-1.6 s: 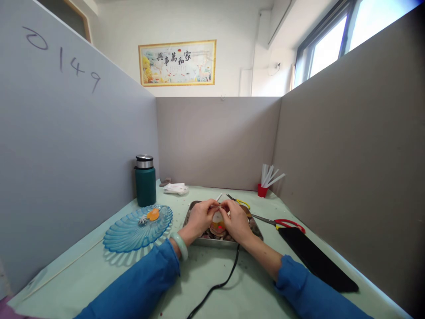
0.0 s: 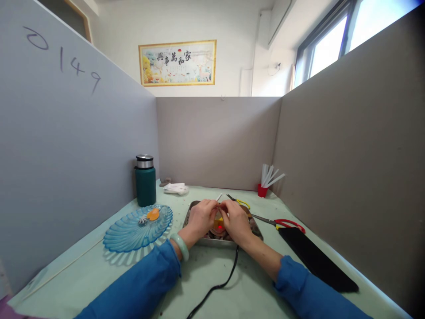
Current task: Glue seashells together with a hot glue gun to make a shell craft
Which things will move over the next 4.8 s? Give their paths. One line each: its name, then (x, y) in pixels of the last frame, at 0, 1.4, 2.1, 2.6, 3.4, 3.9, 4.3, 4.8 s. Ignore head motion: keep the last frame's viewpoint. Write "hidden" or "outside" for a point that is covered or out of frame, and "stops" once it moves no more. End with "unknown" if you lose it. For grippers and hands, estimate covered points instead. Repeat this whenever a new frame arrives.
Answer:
small pale seashell piece: (218, 207) (219, 207) (219, 207) (219, 207) (219, 208) (217, 215) stops

